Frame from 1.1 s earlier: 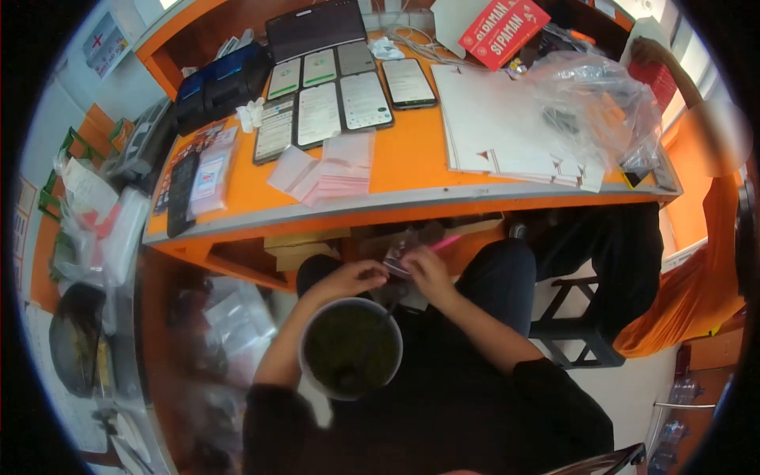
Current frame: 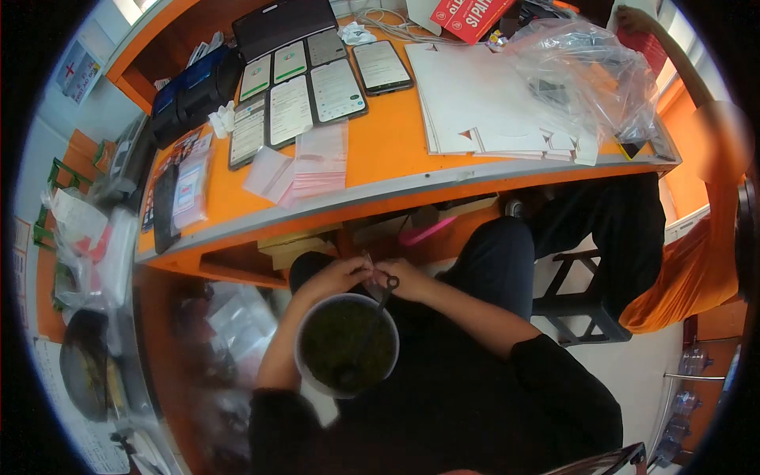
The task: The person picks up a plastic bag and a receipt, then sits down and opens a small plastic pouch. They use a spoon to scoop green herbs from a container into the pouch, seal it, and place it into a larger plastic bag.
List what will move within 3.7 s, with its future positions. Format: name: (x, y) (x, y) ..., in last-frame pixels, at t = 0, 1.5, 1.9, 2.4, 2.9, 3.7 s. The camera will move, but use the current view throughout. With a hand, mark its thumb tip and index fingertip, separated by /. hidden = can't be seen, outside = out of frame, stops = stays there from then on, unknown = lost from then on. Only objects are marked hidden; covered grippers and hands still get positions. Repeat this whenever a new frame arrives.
small clear plastic pouch: (374, 275) (368, 257) (357, 248) (361, 254) (350, 258) (336, 275)
large clear plastic bag: (582, 81) (582, 81) (582, 81) (607, 82) (259, 83) (174, 191)
left hand: (370, 274)/(372, 276) (377, 277)/(372, 248) (364, 263)/(363, 247) (363, 264)/(365, 254) (357, 265)/(360, 257) (349, 286)/(348, 272)
right hand: (372, 281)/(370, 276) (375, 262)/(376, 259) (461, 229)/(461, 221) (631, 125)/(634, 107) outside (312, 256)/(296, 244)

